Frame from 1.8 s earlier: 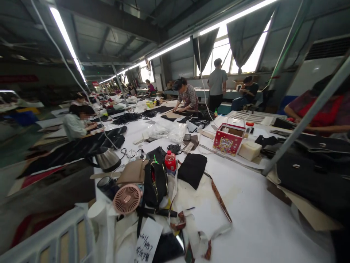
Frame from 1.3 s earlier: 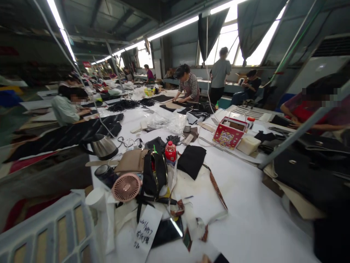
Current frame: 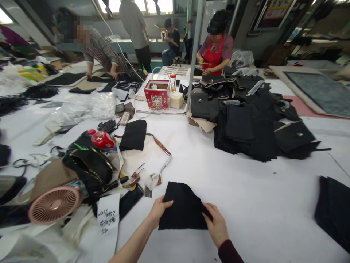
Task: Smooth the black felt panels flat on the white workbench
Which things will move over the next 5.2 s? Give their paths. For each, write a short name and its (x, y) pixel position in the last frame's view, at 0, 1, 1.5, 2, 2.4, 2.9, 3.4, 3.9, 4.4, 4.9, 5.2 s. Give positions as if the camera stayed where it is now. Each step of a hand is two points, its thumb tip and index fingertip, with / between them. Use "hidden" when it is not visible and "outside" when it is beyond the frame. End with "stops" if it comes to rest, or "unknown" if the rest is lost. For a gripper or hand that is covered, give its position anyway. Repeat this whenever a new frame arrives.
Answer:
stack of black felt panels: (183, 208) (196, 207) (200, 188) (196, 194) (196, 200) stops
left hand: (174, 202)/(175, 197) (178, 204)/(179, 195) (169, 182)/(169, 179) (177, 190)/(174, 187) (181, 196)/(178, 188) (186, 199)/(183, 187) (199, 218)/(203, 205) (197, 222)/(202, 213) (194, 223)/(200, 216) stops
right hand: (204, 212)/(203, 203) (210, 208)/(209, 203) unknown

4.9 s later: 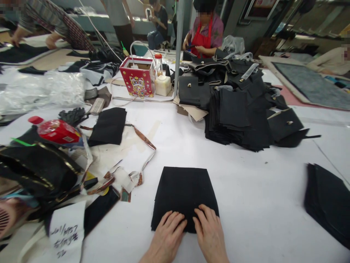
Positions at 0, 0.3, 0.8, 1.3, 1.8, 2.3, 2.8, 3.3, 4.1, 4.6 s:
left hand: (184, 231)/(189, 222) (183, 231)/(188, 222) (184, 233)/(191, 222) (190, 241)/(194, 226) (188, 243)/(192, 228) (182, 239)/(188, 226) (167, 212)/(161, 195) (178, 213)/(179, 196) (170, 198)/(172, 184) (168, 174)/(168, 168)
right hand: (196, 218)/(194, 209) (194, 216)/(192, 207) (203, 182)/(198, 175) (205, 180)/(196, 176) (207, 182)/(196, 178) (201, 203)/(197, 191) (201, 212)/(208, 196) (189, 197)/(195, 180) (197, 193)/(199, 180) (203, 172)/(203, 170)

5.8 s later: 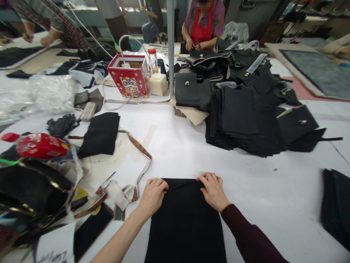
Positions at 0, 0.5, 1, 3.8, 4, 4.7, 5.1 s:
left hand: (163, 192)/(168, 192) (163, 190)/(162, 188) (163, 189)/(161, 188) unknown
right hand: (205, 188)/(199, 182) (208, 188)/(210, 192) (208, 186)/(211, 193) outside/(207, 254) outside/(212, 247) (210, 261)/(216, 236) (206, 255)/(210, 230)

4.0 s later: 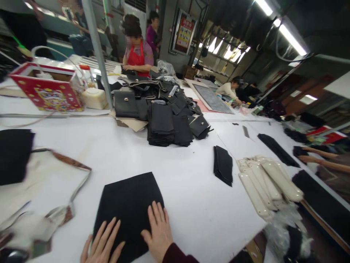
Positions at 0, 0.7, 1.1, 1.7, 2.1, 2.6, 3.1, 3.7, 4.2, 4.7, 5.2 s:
stack of black felt panels: (129, 216) (129, 216) (129, 216) (129, 216) (129, 216) (133, 209) (133, 207) (133, 206) (133, 206) (133, 208) (131, 209)
right hand: (147, 231)/(151, 206) (152, 218)/(155, 200) (150, 218)/(152, 200) (154, 201)/(152, 198) (154, 199)/(153, 198) (157, 198)/(155, 196) (157, 197)/(155, 198) (155, 196)/(155, 193) (156, 189)/(160, 185) stops

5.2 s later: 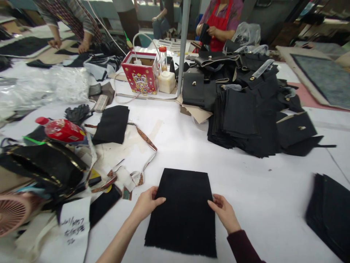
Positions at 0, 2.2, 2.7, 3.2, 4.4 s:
stack of black felt panels: (183, 210) outside hidden hidden hidden
left hand: (163, 199)/(162, 192) outside unknown

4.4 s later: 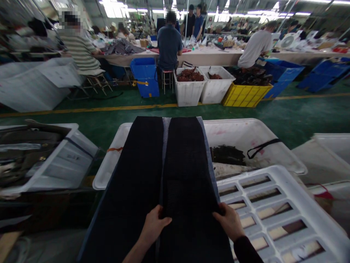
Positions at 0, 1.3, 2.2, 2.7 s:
left hand: (169, 218)/(167, 213) (170, 215)/(168, 206) (170, 217)/(163, 203) (172, 222)/(178, 216)
right hand: (215, 212)/(217, 211) (213, 209)/(211, 202) (212, 209)/(214, 200) (217, 211)/(218, 200)

